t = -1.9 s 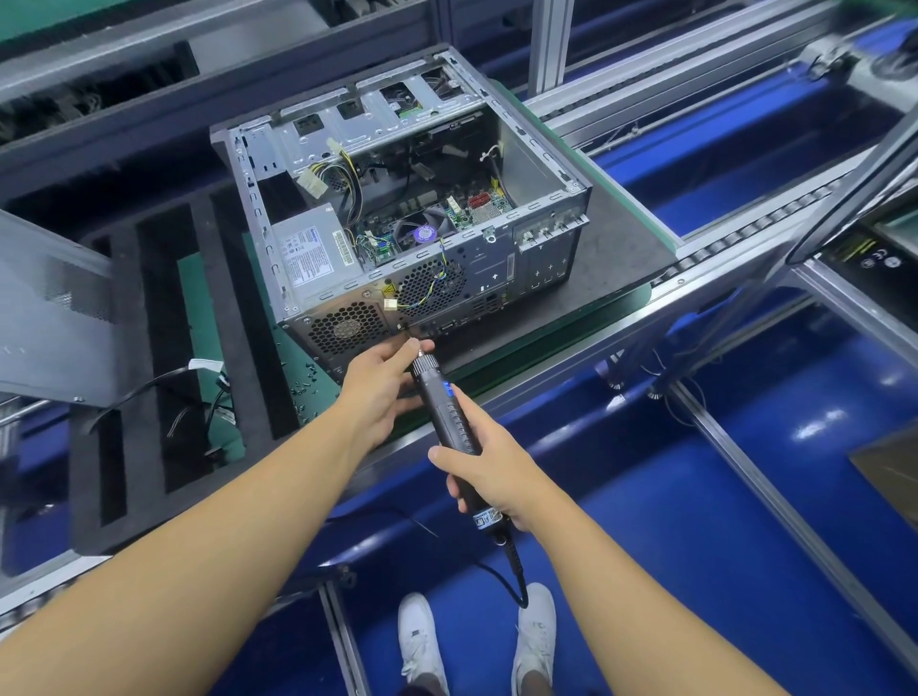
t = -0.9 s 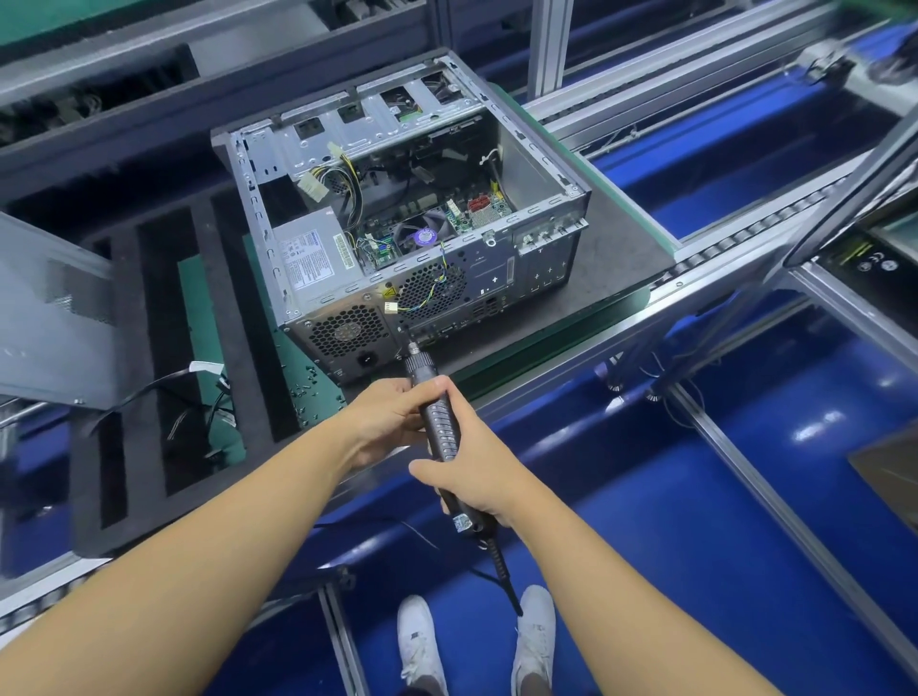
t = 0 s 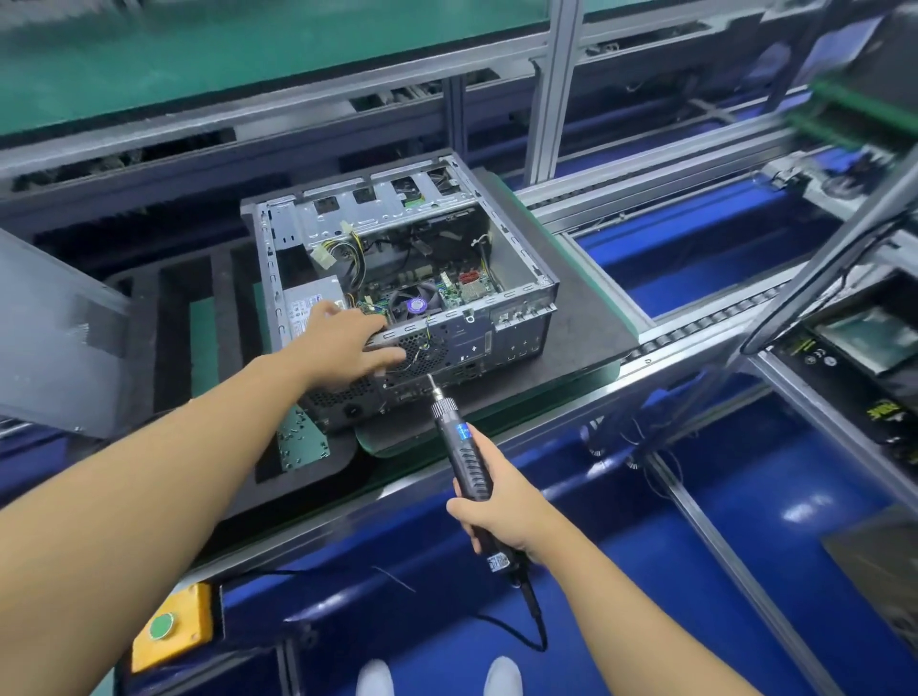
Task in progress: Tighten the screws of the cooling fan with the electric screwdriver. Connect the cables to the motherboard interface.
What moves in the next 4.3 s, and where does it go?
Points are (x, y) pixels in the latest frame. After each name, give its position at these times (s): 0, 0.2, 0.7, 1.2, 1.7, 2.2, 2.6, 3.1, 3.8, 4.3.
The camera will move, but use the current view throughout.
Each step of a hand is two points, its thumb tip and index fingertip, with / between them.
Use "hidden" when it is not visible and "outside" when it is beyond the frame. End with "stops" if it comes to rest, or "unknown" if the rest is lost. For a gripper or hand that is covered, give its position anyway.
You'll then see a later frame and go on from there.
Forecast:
black electric screwdriver: (469, 474) (481, 473) (474, 445) (263, 412) (62, 423) outside outside outside outside hidden
left hand: (404, 351)/(375, 348) (404, 341)/(377, 348) (379, 323)/(377, 313) (286, 349)/(300, 364) (157, 357)/(168, 357) outside/(7, 495) outside outside outside (273, 267)/(278, 285)
right hand: (448, 503)/(457, 420) (457, 507)/(462, 420) (451, 474)/(450, 393) (305, 416)/(309, 377) (163, 462)/(172, 403) outside outside outside outside (281, 285)/(281, 292)

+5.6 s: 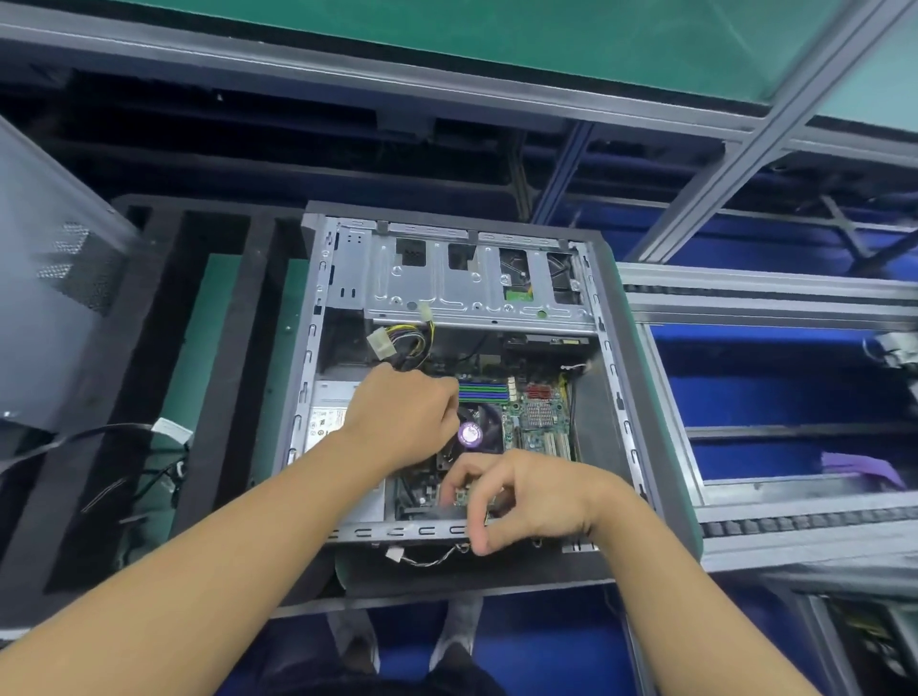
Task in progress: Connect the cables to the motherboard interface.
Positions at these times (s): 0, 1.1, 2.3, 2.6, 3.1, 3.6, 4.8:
thin multicolored fan cable with white connector: (429, 561) (504, 450) (514, 535) (512, 529) (522, 525) (516, 525) (512, 531)
left hand: (453, 398)/(448, 404) (448, 520)/(464, 512) (458, 452)/(454, 461) (462, 453)/(455, 456) (447, 459)/(440, 475) (457, 446)/(445, 463) unknown
right hand: (468, 546)/(465, 540) (491, 463)/(503, 448) (511, 505)/(521, 503) (522, 501)/(521, 504) (512, 492)/(513, 486) (511, 485)/(512, 488) (518, 488)/(513, 491)

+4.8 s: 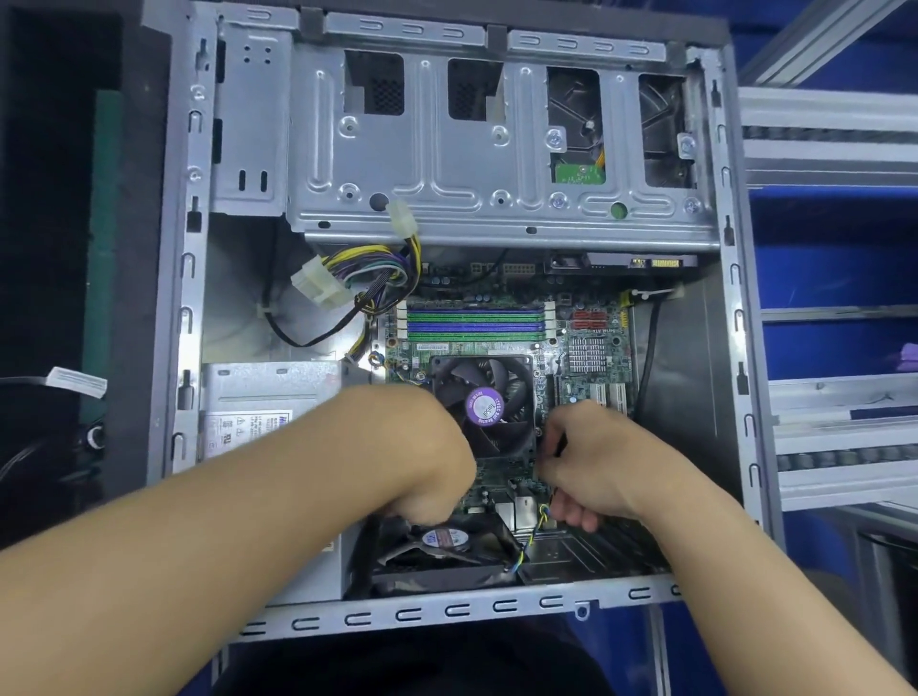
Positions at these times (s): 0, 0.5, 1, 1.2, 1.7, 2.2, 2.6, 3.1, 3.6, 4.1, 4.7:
thin multicolored fan cable with white connector: (539, 517) (540, 515) (533, 514) (531, 503) (573, 480) (574, 503) (575, 524) (593, 532) (568, 484) (540, 488) (536, 478)
right hand: (551, 461)/(544, 467) (547, 458)/(545, 466) (552, 461)/(544, 467) (540, 460)/(545, 468) (572, 424)/(579, 458) (634, 498)/(647, 546) (637, 507)/(623, 532) (663, 466)/(647, 481) (603, 425)/(599, 425) (551, 479)/(564, 492) (549, 475)/(556, 485)

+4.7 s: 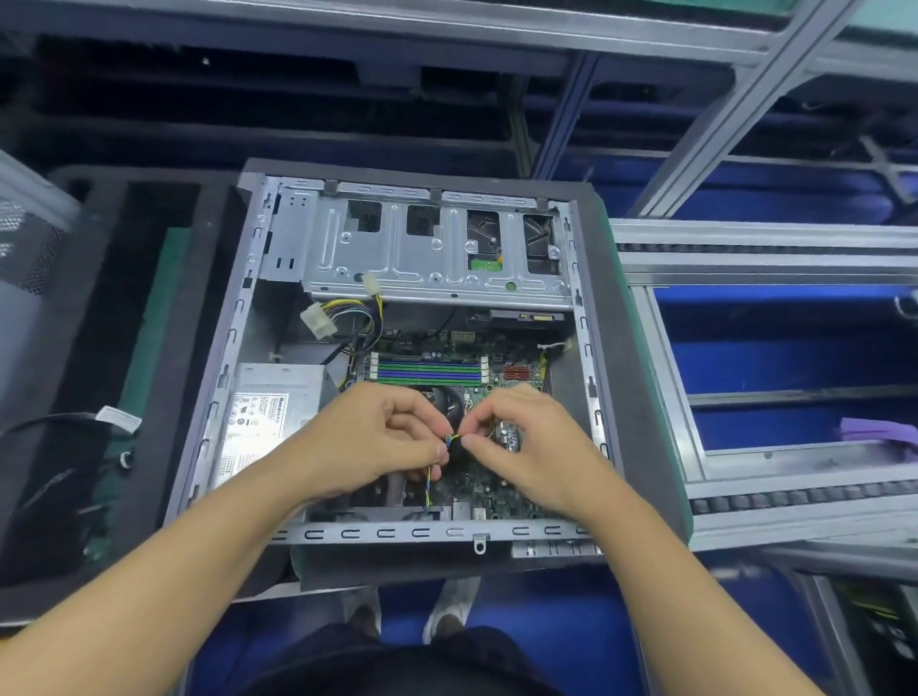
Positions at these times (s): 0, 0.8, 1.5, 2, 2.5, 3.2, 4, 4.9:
thin multicolored fan cable with white connector: (449, 439) (453, 449) (452, 457) (447, 466) (446, 467) (443, 452) (435, 444) (421, 451)
left hand: (443, 454)/(447, 440) (443, 448)/(446, 451) (444, 458)/(449, 459) (443, 466)/(447, 471) (439, 459)/(444, 463) (439, 464)/(441, 456) (433, 452)/(433, 435) (419, 455)/(423, 430)
right hand: (460, 441)/(463, 444) (459, 442)/(459, 447) (465, 451)/(464, 448) (449, 452)/(451, 456) (458, 469)/(456, 475) (451, 449)/(449, 455) (442, 437)/(442, 456) (423, 447)/(418, 468)

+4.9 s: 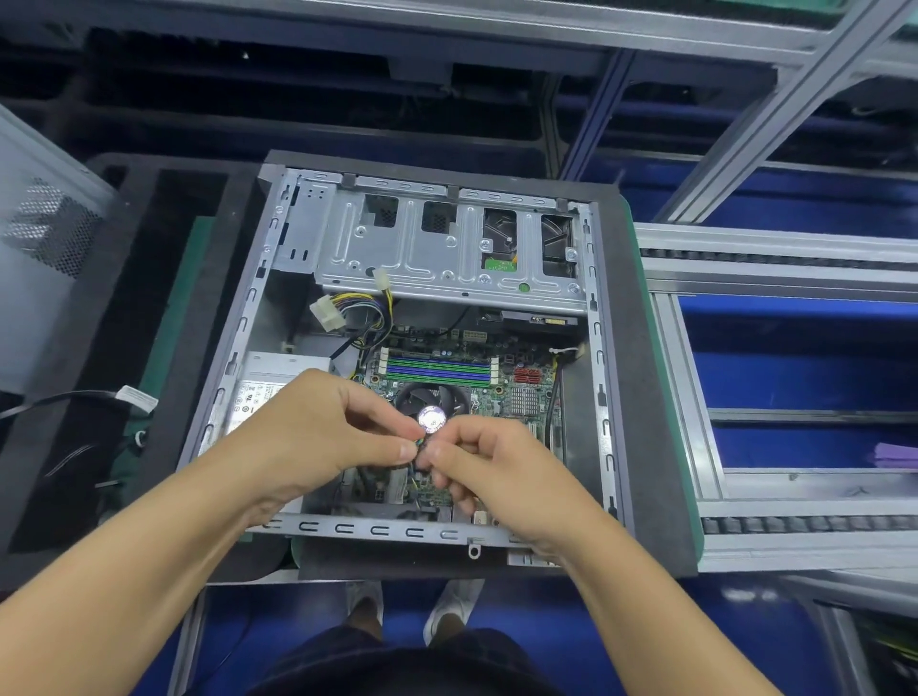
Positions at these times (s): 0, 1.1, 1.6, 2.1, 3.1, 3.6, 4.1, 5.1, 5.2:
thin multicolored fan cable with white connector: (420, 451) (416, 455) (415, 450) (403, 457) (413, 452) (414, 456) stops
left hand: (418, 455)/(423, 429) (411, 456)/(414, 432) (404, 456)/(417, 438) (403, 436)/(400, 426) (398, 456)/(398, 457) (402, 465)/(410, 451) (398, 459)/(412, 445) (389, 460)/(402, 455) (394, 458)/(405, 454)
right hand: (424, 446)/(416, 468) (422, 460)/(419, 467) (422, 444)/(416, 450) (416, 453)/(409, 458) (428, 450)/(422, 453) (424, 446)/(413, 450) (427, 454)/(417, 455) (417, 456)/(428, 474) (420, 454)/(422, 471)

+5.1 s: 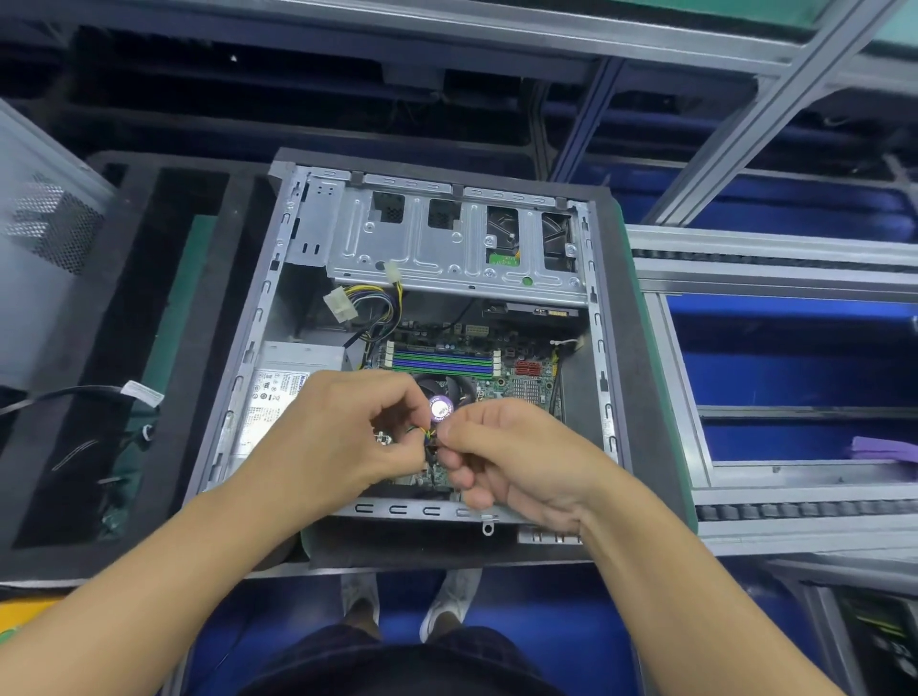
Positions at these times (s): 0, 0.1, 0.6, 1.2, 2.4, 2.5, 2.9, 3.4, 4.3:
thin multicolored fan cable with white connector: (430, 436) (428, 440) (418, 441) (419, 447) (408, 447) (409, 446) (418, 457) (433, 472) (441, 474)
left hand: (406, 441)/(421, 434) (411, 439)/(424, 433) (414, 454)/(416, 437) (404, 446)/(408, 436) (396, 451)/(407, 443) (403, 450)/(408, 440) (416, 458)/(409, 446) (436, 471)/(423, 459) (440, 472)/(432, 454)
right hand: (432, 437)/(445, 452) (435, 435)/(440, 449) (425, 445)/(421, 443) (432, 452)/(427, 456) (418, 451)/(415, 444) (414, 449)/(414, 443) (441, 460)/(425, 442) (433, 499)/(438, 469) (444, 475)/(453, 474)

